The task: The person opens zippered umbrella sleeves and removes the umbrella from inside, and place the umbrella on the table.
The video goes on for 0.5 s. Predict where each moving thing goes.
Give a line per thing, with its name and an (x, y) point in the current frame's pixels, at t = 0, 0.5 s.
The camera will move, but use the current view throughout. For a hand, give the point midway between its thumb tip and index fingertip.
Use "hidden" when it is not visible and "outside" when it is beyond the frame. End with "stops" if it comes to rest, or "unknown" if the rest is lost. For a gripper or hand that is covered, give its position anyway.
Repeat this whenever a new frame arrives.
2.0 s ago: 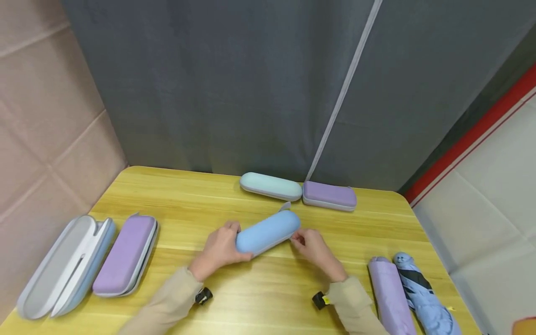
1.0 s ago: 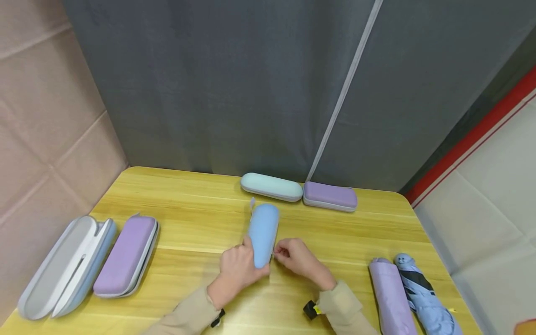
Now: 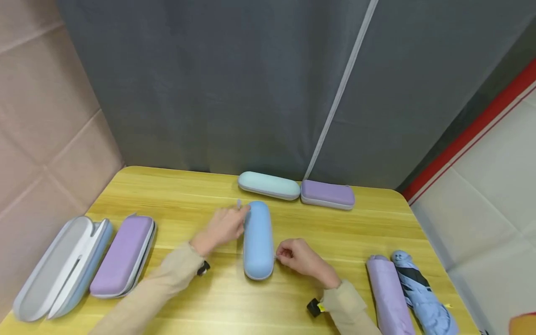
left hand: (244, 218) (253, 209)

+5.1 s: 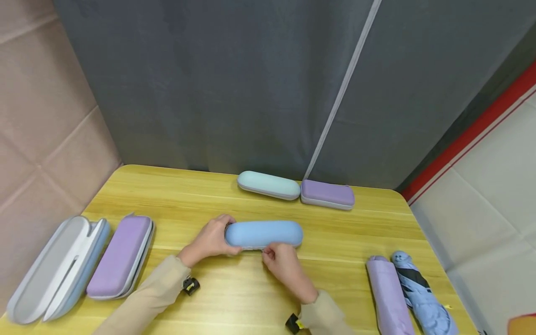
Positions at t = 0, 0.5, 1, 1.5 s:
left hand: (238, 238) (238, 238) (239, 235) (244, 221)
right hand: (263, 258) (264, 254) (290, 242) (286, 263)

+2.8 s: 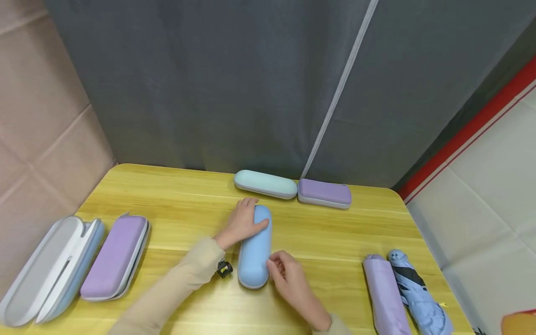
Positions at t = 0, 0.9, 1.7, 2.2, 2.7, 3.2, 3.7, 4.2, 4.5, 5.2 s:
light blue zippered umbrella case: (255, 247) (257, 247) (251, 247) (250, 248) (249, 248) (248, 247) (247, 247) (246, 248) (246, 248) (219, 247)
plain light blue folded umbrella: hidden hidden hidden (260, 253) (260, 253) (262, 252) (264, 252) (264, 250) (268, 250) (296, 254)
left hand: (263, 211) (259, 238) (254, 237) (247, 234) (244, 233) (245, 232) (244, 235) (243, 240) (245, 239) (208, 237)
right hand: (266, 265) (282, 252) (278, 252) (271, 243) (265, 240) (261, 239) (261, 237) (264, 236) (266, 235) (298, 240)

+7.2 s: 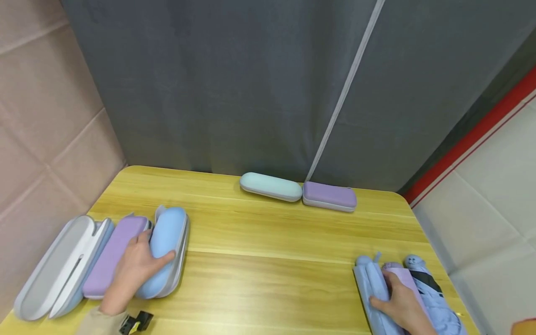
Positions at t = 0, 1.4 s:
left hand: (158, 244) (217, 196)
right hand: (377, 287) (305, 212)

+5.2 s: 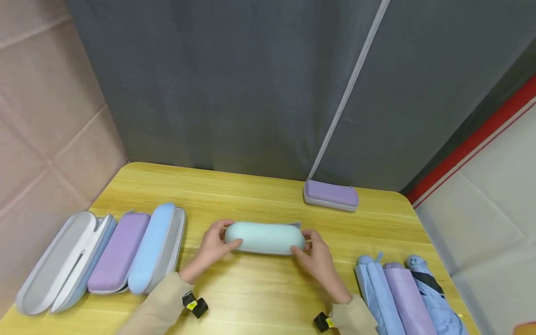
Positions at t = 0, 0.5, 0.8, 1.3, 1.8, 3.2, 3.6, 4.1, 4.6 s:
right hand: (297, 241) (301, 230) (296, 228) stops

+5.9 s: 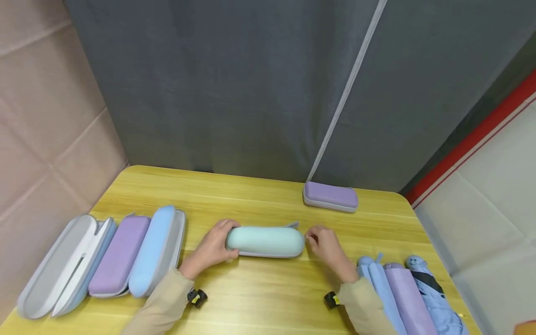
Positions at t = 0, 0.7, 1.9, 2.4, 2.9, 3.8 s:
left hand: (238, 240) (239, 241) (244, 255) (249, 257) (244, 243) (260, 219)
right hand: (307, 239) (306, 246) (278, 247) (272, 255) (274, 254) (275, 252)

